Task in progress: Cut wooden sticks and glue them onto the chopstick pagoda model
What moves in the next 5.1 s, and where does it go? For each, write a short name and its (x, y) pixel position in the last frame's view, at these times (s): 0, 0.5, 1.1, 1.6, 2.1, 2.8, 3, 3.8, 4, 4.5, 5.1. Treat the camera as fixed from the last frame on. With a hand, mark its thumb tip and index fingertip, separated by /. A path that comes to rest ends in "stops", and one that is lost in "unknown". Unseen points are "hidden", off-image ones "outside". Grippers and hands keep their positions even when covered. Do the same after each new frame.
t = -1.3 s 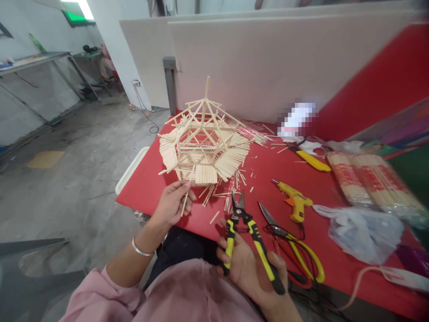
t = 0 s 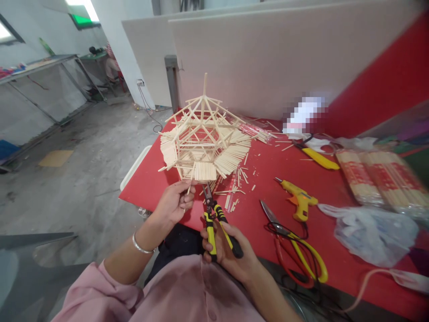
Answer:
yellow and black snips: (213, 217) (214, 218) (219, 230) (221, 242) (233, 244) (238, 240) (237, 242) (242, 242) (244, 240) (241, 224) (229, 222)
thin wooden stick: (190, 186) (192, 186) (184, 187) (210, 212) (230, 215) (234, 210) (234, 214) (226, 212) (225, 214) hidden hidden
thin wooden stick: hidden hidden hidden hidden hidden hidden hidden hidden hidden (213, 199) (184, 191)
left hand: (192, 182)/(195, 183) (193, 183)/(196, 184) (187, 192)/(187, 195) (208, 219)/(207, 227) (225, 223)/(225, 229) (233, 218)/(226, 226) (231, 219)/(224, 225) (230, 213)/(220, 224) (230, 213)/(223, 224) (220, 201)/(217, 204) (188, 198)/(188, 197)
right hand: (221, 224)/(212, 228) (221, 224)/(211, 230) (228, 257)/(214, 247) (223, 275)/(220, 224) (235, 271)/(232, 225) (240, 267)/(235, 223) (241, 269)/(236, 223) (245, 277)/(234, 229) (257, 282)/(230, 239) (257, 231)/(231, 228) (235, 251)/(218, 237)

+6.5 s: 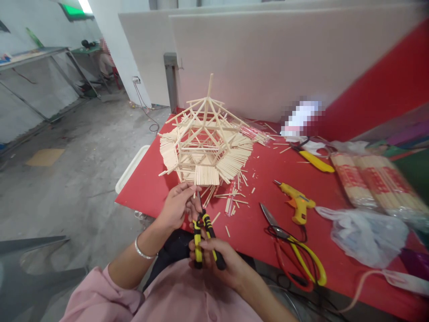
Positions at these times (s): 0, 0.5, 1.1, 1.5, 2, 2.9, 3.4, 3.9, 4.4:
yellow and black snips: (202, 227) (212, 232) (242, 254) (243, 250) (245, 251) (246, 252) (250, 238) (253, 242) (248, 210)
thin wooden stick: (195, 184) (189, 187) (236, 222) (244, 221) (247, 222) (231, 221) (225, 218) (220, 215) (216, 213)
left hand: (198, 185)/(200, 190) (190, 193)/(193, 200) (228, 229)/(224, 241) (233, 228)/(226, 239) (240, 227)/(230, 240) (233, 222)/(230, 232) (223, 205)/(223, 196) (223, 202)/(218, 197) (227, 215)/(223, 218)
right hand: (202, 244)/(193, 246) (220, 267)/(207, 256) (257, 293)/(240, 237) (253, 283)/(241, 235) (254, 285)/(241, 235) (256, 298)/(235, 247) (274, 282)/(236, 245) (261, 274)/(237, 244) (245, 225)/(262, 216)

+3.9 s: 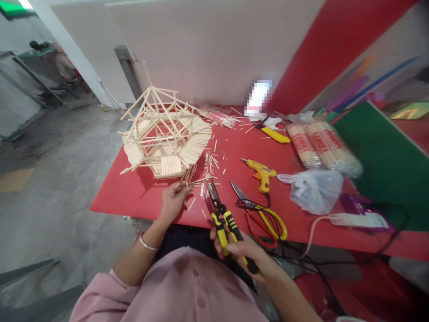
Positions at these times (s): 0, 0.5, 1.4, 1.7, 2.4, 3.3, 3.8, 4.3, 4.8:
yellow and black snips: (222, 217) (219, 190) stops
scissors with red and yellow handles: (255, 211) (255, 211) (255, 211) (255, 211) (238, 216) (220, 227) (221, 229) stops
yellow hot glue gun: (262, 173) (262, 173) (262, 173) (271, 171) (267, 170) stops
thin wooden stick: (190, 200) (187, 199) (230, 210) (227, 206) (212, 206) (195, 200) (196, 202) (197, 203) (201, 206)
left hand: (193, 188)/(190, 184) (196, 199)/(196, 202) (240, 213)/(236, 218) (239, 207)/(230, 212) (216, 205)/(215, 207) (196, 204)/(201, 207) (197, 205)/(203, 210) (199, 205)/(204, 210) (201, 207)/(204, 211)
right hand: (228, 244)/(211, 223) (217, 204)/(232, 193) (284, 220)/(284, 223) (301, 229)/(310, 218) (231, 231)/(239, 200) (209, 233)/(211, 211) (211, 237)/(214, 216) (212, 233)/(215, 214) (214, 235)/(216, 220)

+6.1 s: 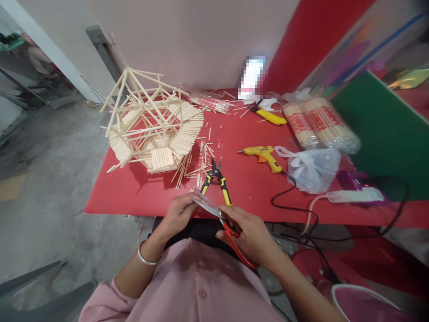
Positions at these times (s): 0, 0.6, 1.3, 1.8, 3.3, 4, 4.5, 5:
scissors with red and yellow handles: (225, 221) (225, 222) (224, 222) (241, 202) (212, 218) (232, 202) (243, 200) (245, 171)
thin wooden stick: (194, 198) (193, 202) (193, 200) hidden (152, 186) stops
short wooden stick: hidden hidden hidden (189, 196) (185, 200) (165, 188) (155, 191) (155, 191)
left hand: (200, 200)/(204, 207) (200, 205)/(199, 213) (199, 203)/(196, 215) (170, 187)/(171, 190) (184, 199)/(191, 198) (167, 187)/(168, 184) (188, 178)/(189, 175) (205, 171)/(205, 174)
right hand: (216, 229)/(216, 209) (214, 231)/(216, 211) (216, 232)/(214, 212) (228, 210)/(232, 196) (206, 226)/(208, 205) (225, 212)/(231, 196) (232, 206)/(239, 192) (234, 170)/(237, 162)

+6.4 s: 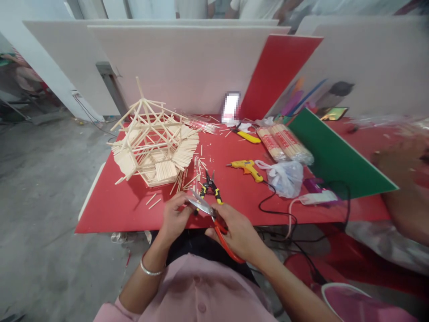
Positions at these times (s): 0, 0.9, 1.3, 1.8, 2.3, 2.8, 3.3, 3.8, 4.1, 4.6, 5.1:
scissors with red and yellow handles: (216, 217) (218, 220) (220, 219) (220, 218) (221, 218) (222, 218) (221, 219) (220, 218) (220, 218) (222, 220) (242, 201)
short wooden stick: (190, 200) (196, 200) (196, 200) (197, 199) (197, 199) (197, 199) (197, 201) (197, 200) (197, 201) (198, 202) (167, 200)
left hand: (194, 203)/(197, 204) (201, 203)/(203, 209) (199, 202)/(204, 208) (201, 201)/(204, 210) (202, 200)/(205, 209) (201, 202)/(204, 208) (203, 203)/(203, 212) (204, 202)/(205, 207) (204, 202)/(202, 209) (205, 203)/(204, 207) (170, 197)/(170, 200)
right hand: (206, 228)/(209, 211) (211, 226)/(215, 219) (212, 226)/(214, 214) (213, 226)/(214, 215) (213, 226)/(215, 215) (214, 226)/(215, 213) (214, 228)/(215, 216) (214, 225)/(214, 214) (214, 226)/(214, 216) (214, 225)/(215, 216) (242, 206)/(246, 194)

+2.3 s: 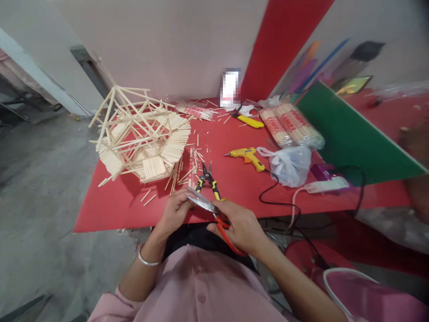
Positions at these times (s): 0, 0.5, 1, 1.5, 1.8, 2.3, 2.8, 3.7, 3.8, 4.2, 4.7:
scissors with red and yellow handles: (217, 214) (217, 213) (217, 214) (216, 213) (216, 214) (218, 215) (241, 194) stops
short wooden stick: (190, 196) (190, 196) (190, 198) (190, 197) (190, 198) (191, 199) (161, 197) (153, 194) (154, 195) (154, 196) (149, 197)
left hand: (195, 197)/(198, 206) (195, 199)/(198, 205) (196, 200)/(197, 208) (197, 199)/(198, 203) (197, 199)/(196, 206) (198, 199)/(198, 204) (163, 194)/(164, 196) (152, 197)/(152, 197) (152, 197)/(152, 197) (147, 197)/(154, 198) (149, 196)/(146, 202)
right hand: (208, 223)/(211, 210) (209, 223)/(211, 208) (209, 224)/(211, 211) (208, 222)/(210, 209) (208, 223)/(210, 211) (209, 221)/(211, 210) (241, 199)/(245, 186) (156, 194)/(157, 192) (160, 194)/(160, 189) (249, 196)/(253, 189) (245, 200)/(247, 191)

